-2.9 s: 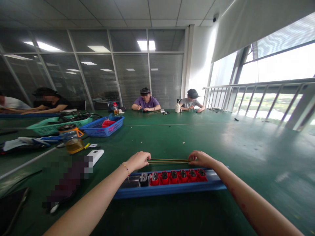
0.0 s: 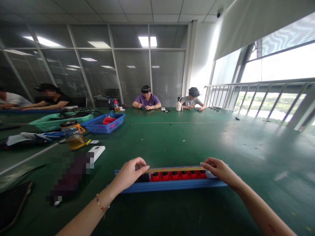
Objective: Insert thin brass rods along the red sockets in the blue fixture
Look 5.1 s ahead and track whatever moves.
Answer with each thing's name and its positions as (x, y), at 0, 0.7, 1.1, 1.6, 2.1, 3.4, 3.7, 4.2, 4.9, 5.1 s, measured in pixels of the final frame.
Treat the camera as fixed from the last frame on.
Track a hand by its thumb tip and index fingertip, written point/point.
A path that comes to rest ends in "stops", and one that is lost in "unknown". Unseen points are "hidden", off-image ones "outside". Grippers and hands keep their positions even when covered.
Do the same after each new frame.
thin brass rod: (175, 168) (175, 169) (175, 168) (167, 145) (169, 156) (171, 158) stops
thin brass rod: (175, 170) (175, 170) (175, 170) (173, 169) (174, 168) (171, 156) (171, 157) stops
left hand: (148, 166)/(146, 168) (149, 166)/(149, 169) (152, 166)/(151, 170) (142, 146)/(142, 148) (149, 156)/(150, 157) stops
right hand: (202, 164)/(204, 169) (202, 163)/(205, 171) (202, 165)/(202, 170) (204, 166)/(204, 167) (206, 164)/(206, 169) (195, 157)/(193, 156) (196, 157)/(193, 155) (194, 158)/(189, 155) (199, 157)/(197, 159) (204, 167)/(207, 171)

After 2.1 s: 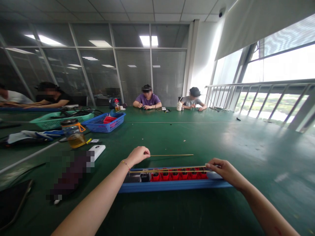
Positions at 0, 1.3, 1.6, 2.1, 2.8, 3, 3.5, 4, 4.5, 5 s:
thin brass rod: (175, 168) (172, 156) (172, 157) (171, 158) (172, 159) (172, 159) (173, 159) (173, 159) (169, 159) (169, 157)
thin brass rod: (169, 171) (169, 171) (169, 171) (169, 171) (169, 171) (169, 171) (171, 167) (177, 157) (169, 159) (169, 157)
right hand: (208, 164)/(208, 169) (196, 158)/(194, 157) (197, 158)/(194, 155) (195, 159)/(190, 156) (200, 158)/(199, 160) (205, 167)/(208, 172) (210, 162)/(214, 172) (206, 155)/(210, 162) (191, 159)/(190, 157) (193, 158)/(190, 158)

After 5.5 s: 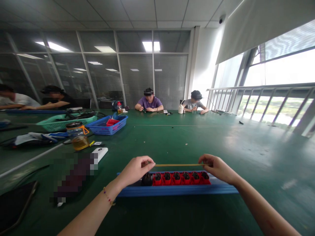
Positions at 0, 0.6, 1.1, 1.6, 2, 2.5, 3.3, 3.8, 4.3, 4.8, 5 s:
thin brass rod: (177, 165) (176, 170) (176, 172) (176, 173) (177, 175) (176, 173) (172, 164) stops
thin brass rod: (177, 166) (176, 171) (176, 174) (176, 175) (177, 176) (173, 174) (173, 174) (180, 157) (175, 164) (172, 164) (173, 164)
thin brass rod: (177, 167) (176, 172) (176, 175) (175, 175) (177, 176) (171, 176) stops
left hand: (154, 164)/(154, 166) (151, 168)/(152, 171) (152, 171)/(150, 174) (151, 172)/(151, 174) (153, 173)/(153, 176) (154, 168)/(152, 170) (150, 163)/(150, 164) (151, 164)/(151, 164) (154, 163)/(150, 165) (152, 165)/(150, 164) (152, 165)/(150, 164)
right hand: (205, 166)/(200, 164) (203, 170)/(204, 172) (202, 171)/(205, 173) (201, 171)/(203, 173) (201, 172)/(202, 175) (203, 171)/(202, 171) (206, 176)/(208, 177) (211, 155)/(216, 162) (197, 163)/(200, 165) (194, 165)/(193, 164) (196, 163)/(196, 163)

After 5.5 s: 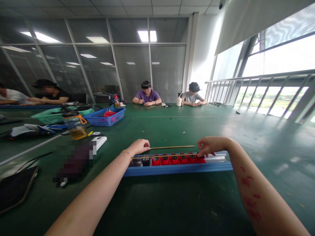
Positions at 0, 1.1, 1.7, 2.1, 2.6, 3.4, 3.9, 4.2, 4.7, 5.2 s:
thin brass rod: (171, 147) (169, 148) (168, 148) (169, 139) (172, 152) (175, 150) (176, 154) stops
thin brass rod: (171, 147) (169, 148) (168, 148) (169, 140) (172, 153) (175, 151) (176, 155) stops
thin brass rod: (169, 155) (169, 149) (168, 148) (169, 140) (172, 154) (175, 152) (176, 155) stops
left hand: (151, 148)/(149, 148) (152, 150)/(149, 150) (142, 150)/(147, 150) (145, 141)/(146, 141) (150, 157)/(150, 153) (149, 154)/(150, 154) stops
right hand: (200, 156)/(201, 154) (189, 147)/(187, 146) (191, 148)/(187, 148) (197, 140)/(192, 139) (207, 152)/(198, 147) (206, 148)/(203, 148) (207, 156)/(203, 154) (207, 156)/(201, 152) (207, 155)/(200, 150) (209, 157)/(201, 152)

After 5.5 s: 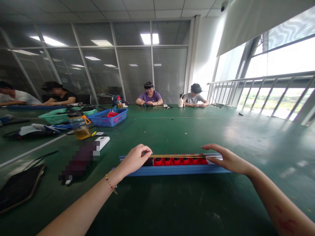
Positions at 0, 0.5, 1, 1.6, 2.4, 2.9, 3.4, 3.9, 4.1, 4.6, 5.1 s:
thin brass rod: (178, 155) (177, 155) (178, 155) (170, 137) (170, 148) stops
thin brass rod: (178, 155) (177, 156) (178, 156) (171, 156) (171, 156) (172, 154) (175, 149) (170, 148) stops
thin brass rod: (178, 156) (177, 156) (178, 157) (171, 157) (171, 157) (171, 157) (171, 157) (171, 157) (171, 157) (169, 156) (173, 149)
left hand: (151, 152)/(152, 155) (152, 152)/(153, 156) (154, 153)/(154, 156) (143, 136)/(143, 136) (147, 148)/(149, 148) (148, 148)/(150, 148) (150, 144)/(149, 145) (150, 150)/(149, 149) (150, 149)/(149, 149) (151, 149)/(149, 149) (150, 144)/(149, 147)
right hand: (209, 158)/(201, 148) (190, 166)/(184, 151) (191, 166)/(185, 152) (200, 155)/(197, 138) (200, 153)/(207, 159) (204, 148)/(208, 154) (200, 147)/(204, 150) (192, 148)/(191, 148) (197, 146)/(196, 146) (205, 158)/(205, 156) (203, 149)/(204, 150)

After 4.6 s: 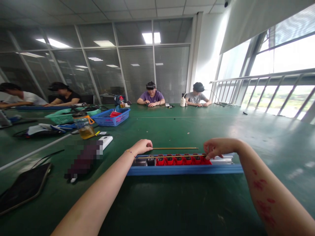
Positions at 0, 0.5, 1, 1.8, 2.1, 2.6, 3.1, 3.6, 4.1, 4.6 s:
thin brass rod: (174, 148) (174, 148) (171, 148) (169, 146) (173, 139) (174, 145) (176, 153) stops
thin brass rod: (174, 149) (174, 149) (171, 148) (169, 146) (173, 139) (174, 147) (176, 154) stops
thin brass rod: (172, 156) (176, 149) (171, 148) (169, 146) (173, 139) (174, 147) (176, 154) (176, 156) stops
left hand: (153, 149)/(152, 149) (153, 144)/(151, 147) (151, 150)/(150, 148) (146, 150)/(147, 150) (152, 143)/(153, 143) (154, 146)/(152, 149) (153, 154)/(149, 156) (153, 157)/(148, 157) stops
right hand: (209, 158)/(208, 156) (206, 149)/(207, 150) (192, 148)/(192, 149) (193, 147)/(192, 148) (198, 139)/(196, 140) (200, 146)/(198, 149) (203, 154)/(204, 154) (203, 157)/(205, 154) (204, 154)/(206, 155) (205, 154)/(208, 155)

